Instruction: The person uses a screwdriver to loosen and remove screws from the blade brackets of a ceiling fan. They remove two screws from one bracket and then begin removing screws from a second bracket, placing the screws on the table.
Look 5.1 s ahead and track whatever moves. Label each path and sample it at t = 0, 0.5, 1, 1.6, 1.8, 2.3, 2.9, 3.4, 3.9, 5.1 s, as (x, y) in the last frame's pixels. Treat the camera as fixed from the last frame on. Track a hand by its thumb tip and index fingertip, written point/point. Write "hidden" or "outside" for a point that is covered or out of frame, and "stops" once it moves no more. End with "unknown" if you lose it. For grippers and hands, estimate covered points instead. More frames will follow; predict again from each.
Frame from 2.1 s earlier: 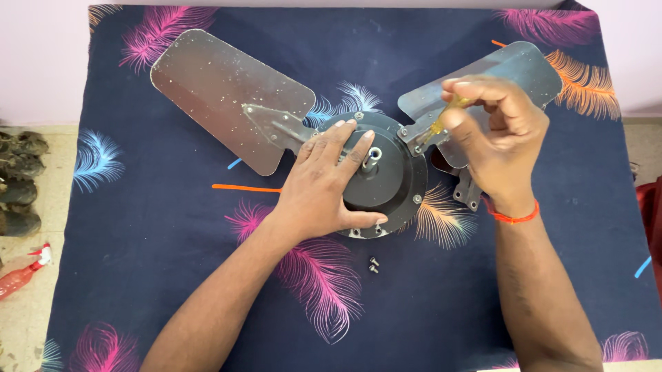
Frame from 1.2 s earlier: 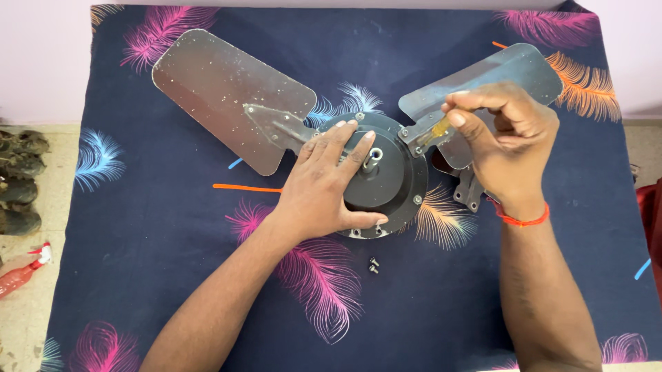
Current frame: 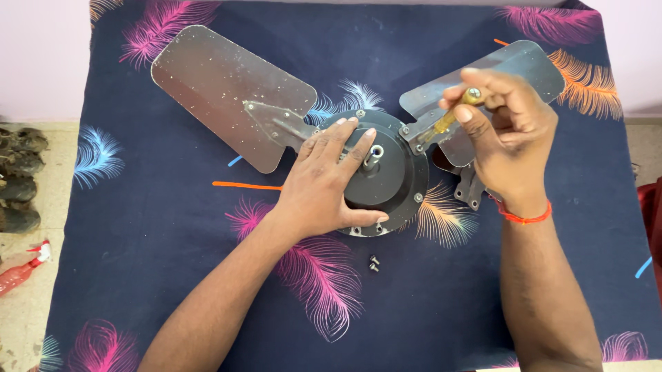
right hand: (454, 109)/(463, 88) (444, 114)/(457, 93) (445, 109)/(460, 87) (447, 112)/(461, 90) (448, 111)/(456, 95) (446, 111)/(460, 93) (454, 110)/(470, 87) (451, 109)/(468, 88) (448, 115)/(472, 93) (454, 122)/(485, 92)

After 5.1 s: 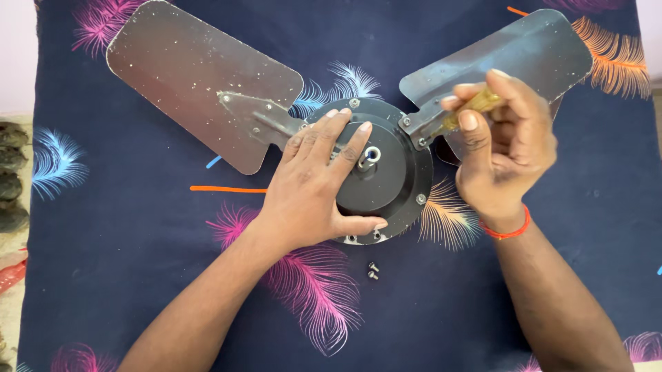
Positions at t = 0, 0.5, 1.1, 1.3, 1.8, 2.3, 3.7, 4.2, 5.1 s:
yellow-handled screwdriver: (461, 115) (456, 121) (469, 104) (468, 91) (451, 94) (449, 97) (458, 86) (452, 86) (451, 88)
left hand: (378, 224)/(365, 123) (378, 224)/(364, 124) (381, 212)/(366, 114) (381, 197)/(363, 101) (377, 200)/(359, 104) stops
right hand: (457, 117)/(494, 80) (459, 112)/(485, 88) (469, 93)/(502, 66) (454, 82)/(494, 52) (445, 79)/(475, 50) (444, 85)/(469, 57) (468, 74)/(485, 37) (448, 77)/(474, 39) (450, 90)/(473, 49)

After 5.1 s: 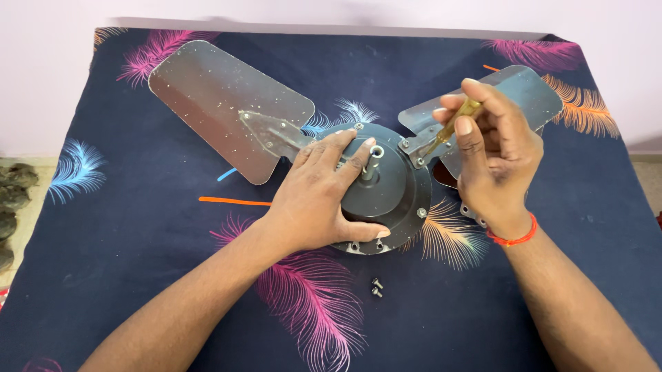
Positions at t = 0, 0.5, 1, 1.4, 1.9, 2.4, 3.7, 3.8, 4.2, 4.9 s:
yellow-handled screwdriver: (452, 125) (450, 130) (453, 131) (454, 130) (451, 126) (452, 130) (445, 132) (443, 135) (446, 132) (441, 129)
right hand: (451, 127)/(469, 93) (441, 124)/(466, 94) (457, 117)/(465, 98) (456, 118)/(460, 103) (446, 117)/(464, 88) (443, 114)/(461, 91) (480, 90)/(461, 126) (473, 93)/(456, 118) (497, 90)/(468, 115) (454, 107)/(460, 93)

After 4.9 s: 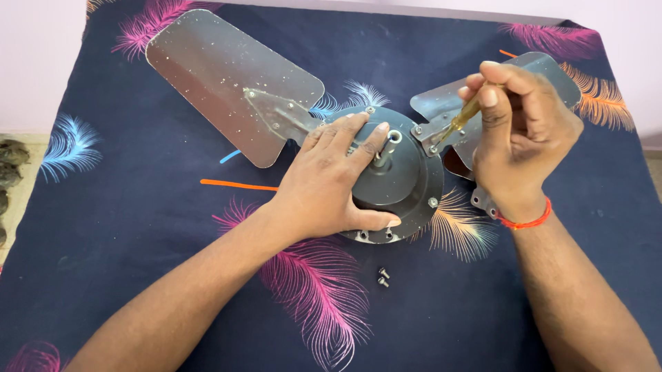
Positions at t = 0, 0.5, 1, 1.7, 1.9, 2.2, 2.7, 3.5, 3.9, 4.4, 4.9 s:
yellow-handled screwdriver: (464, 113) (469, 111) (473, 108) (471, 112) (471, 112) (475, 106) (486, 107) (485, 105) stops
right hand: (481, 89)/(487, 75) (487, 84)/(500, 74) (491, 87)/(502, 70) (476, 90)/(499, 69) (479, 95)/(502, 73) (489, 93)/(505, 65) (478, 86)/(511, 62) (477, 90)/(503, 64) (482, 91)/(507, 68) (489, 97)/(510, 66) (475, 93)/(496, 64)

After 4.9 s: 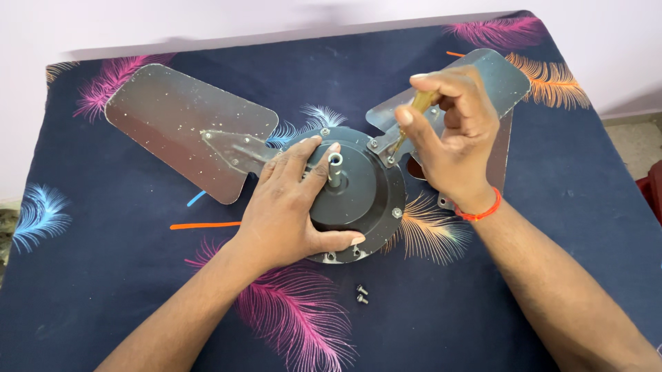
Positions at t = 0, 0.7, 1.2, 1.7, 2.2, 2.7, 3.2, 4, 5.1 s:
right hand: (404, 108)/(416, 78) (414, 101)/(423, 79) (404, 110)/(410, 92) (403, 101)/(418, 77) (402, 106)/(414, 74) (406, 108)/(408, 73) (464, 80)/(423, 87) (451, 88)/(428, 99) (413, 107)/(426, 77)

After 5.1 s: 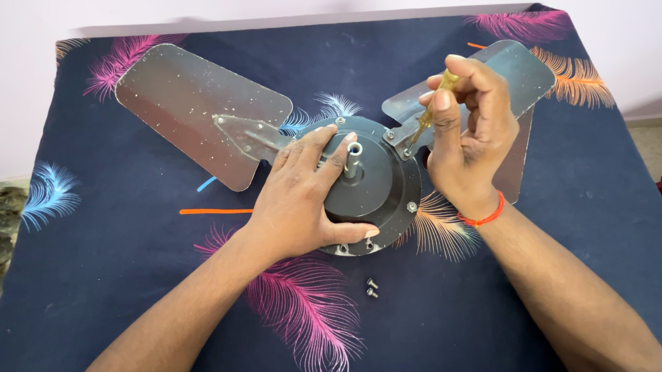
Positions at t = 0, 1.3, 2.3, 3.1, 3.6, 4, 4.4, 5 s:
right hand: (438, 96)/(453, 64) (423, 93)/(454, 64) (431, 90)/(459, 61) (425, 95)/(457, 67) (426, 91)/(454, 65) (424, 92)/(452, 65) (427, 94)/(458, 68) (432, 91)/(454, 63)

